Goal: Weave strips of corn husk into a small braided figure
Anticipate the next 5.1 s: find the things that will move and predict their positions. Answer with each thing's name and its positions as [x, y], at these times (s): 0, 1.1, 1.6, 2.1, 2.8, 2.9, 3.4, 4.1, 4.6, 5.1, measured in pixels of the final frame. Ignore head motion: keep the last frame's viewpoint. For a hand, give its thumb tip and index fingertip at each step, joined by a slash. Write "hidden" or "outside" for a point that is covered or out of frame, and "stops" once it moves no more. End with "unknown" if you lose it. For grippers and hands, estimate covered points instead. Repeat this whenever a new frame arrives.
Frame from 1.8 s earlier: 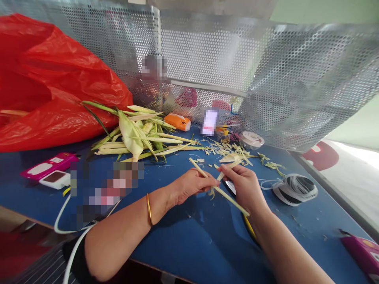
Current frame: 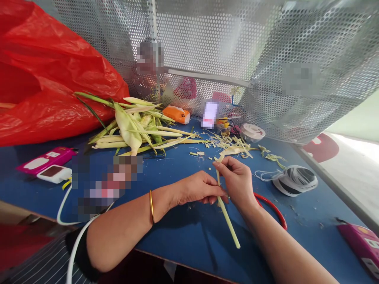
woven corn husk figure: [219, 192] [216, 186] [205, 152] [207, 156] [206, 156] [207, 157] [206, 160] [213, 178] [209, 163] [205, 158]
left hand: [230, 192]/[229, 203] [228, 186]/[218, 193] [211, 153]/[211, 153] [216, 157]/[212, 157] [213, 158]/[213, 160] [212, 159]/[212, 160] [212, 159]/[211, 164] [225, 178]/[210, 187] [212, 157]/[212, 169] [212, 158]/[207, 162]
right hand: [214, 161]/[220, 171] [220, 160]/[218, 158] [215, 161]/[214, 167] [206, 168]/[209, 178] [212, 166]/[213, 177] [211, 167]/[213, 180] [216, 164]/[215, 174] [214, 162]/[219, 171] [225, 154]/[223, 162] [212, 166]/[213, 175]

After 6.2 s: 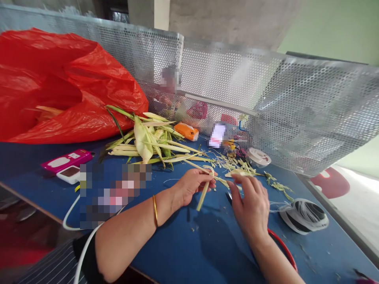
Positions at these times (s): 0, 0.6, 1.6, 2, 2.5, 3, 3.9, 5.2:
woven corn husk figure: [212, 174] [212, 179] [214, 181] [215, 180] [213, 178] [220, 186] [213, 176] [220, 187]
left hand: [218, 178]/[218, 176] [216, 178]/[214, 182] [220, 184]/[220, 186] [223, 182]/[221, 184] [221, 182]/[219, 183] [229, 182]/[225, 188] [217, 179]/[215, 178] [224, 196]/[224, 191]
right hand: [227, 182]/[226, 181] [219, 188]/[220, 203] [220, 190]/[219, 193] [220, 190]/[215, 190] [212, 196]/[204, 194] [224, 182]/[223, 186] [222, 187]/[219, 175] [219, 186]/[224, 196]

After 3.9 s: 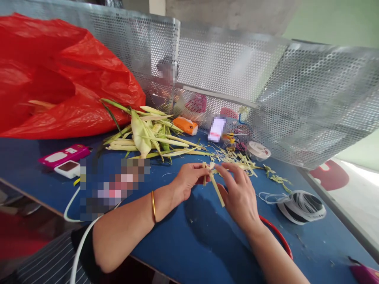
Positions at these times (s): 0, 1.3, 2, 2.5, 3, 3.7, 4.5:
woven corn husk figure: [210, 169] [217, 180] [214, 174] [217, 178] [217, 180] [219, 183] [227, 197]
left hand: [215, 172]/[213, 172] [222, 189]/[222, 184] [217, 176]/[216, 173] [218, 180]/[219, 179] [218, 182]/[219, 183] [216, 186]/[221, 188] [234, 200]/[228, 203]
right hand: [220, 179]/[217, 168] [217, 179]/[222, 189] [231, 183]/[224, 172] [225, 173]/[227, 176] [221, 177]/[224, 179] [222, 176]/[219, 179] [234, 172]/[232, 178]

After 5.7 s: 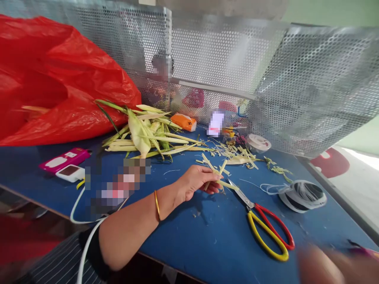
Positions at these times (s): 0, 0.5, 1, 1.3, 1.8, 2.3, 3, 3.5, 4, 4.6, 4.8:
woven corn husk figure: [219, 177] [215, 171] [209, 166] [211, 166] [210, 167] [214, 168] [217, 175] [215, 181] [217, 186] [219, 191] [220, 190]
left hand: [223, 178]/[222, 180] [218, 171]/[218, 174] [216, 162]/[215, 167] [218, 162]/[215, 169] [217, 162]/[214, 163] [223, 169]/[219, 170] [225, 177]/[220, 178] [224, 180]/[221, 185] [226, 190]/[222, 193] [229, 188]/[227, 198] [231, 182]/[227, 199]

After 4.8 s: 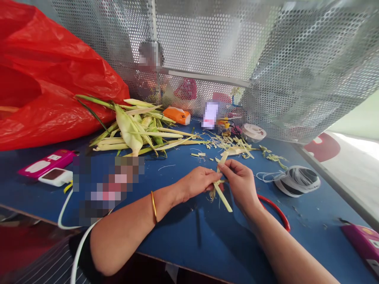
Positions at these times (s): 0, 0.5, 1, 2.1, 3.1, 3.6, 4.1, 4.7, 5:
woven corn husk figure: [217, 182] [210, 160] [211, 159] [209, 161] [211, 168] [214, 176] [210, 166] stops
left hand: [227, 174]/[224, 191] [214, 157]/[218, 161] [219, 161]/[216, 159] [212, 163]/[213, 164] [215, 161]/[217, 169] [221, 177]/[217, 179] [214, 161]/[214, 167] [211, 163]/[212, 165] [210, 157]/[214, 165]
right hand: [219, 163]/[222, 172] [236, 156]/[234, 158] [206, 172]/[205, 181] [212, 168]/[215, 180] [222, 160]/[220, 165] [222, 161]/[222, 167] [218, 163]/[215, 158] [214, 168]/[211, 176] [216, 165]/[210, 166]

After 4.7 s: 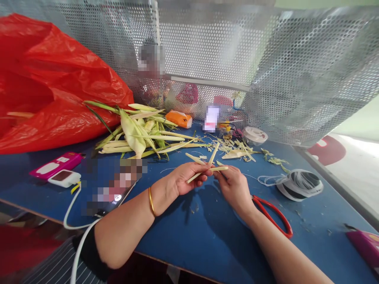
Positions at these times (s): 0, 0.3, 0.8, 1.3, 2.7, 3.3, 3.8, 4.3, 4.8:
woven corn husk figure: [209, 167] [210, 167] [215, 179] [217, 183] [211, 166] [223, 164] [215, 172] [211, 167] [211, 170]
left hand: [212, 166]/[213, 168] [211, 160]/[216, 168] [222, 178]/[218, 184] [222, 183]/[218, 193] [217, 164]/[215, 165] [208, 151]/[208, 155] [222, 166]/[219, 177] [214, 161]/[218, 168] [214, 165]/[217, 171]
right hand: [215, 171]/[213, 178] [217, 168]/[211, 169] [222, 163]/[222, 168] [216, 172]/[217, 177] [222, 163]/[222, 165] [235, 156]/[233, 160] [226, 162]/[224, 165] [220, 164]/[213, 169] [219, 170]/[215, 178]

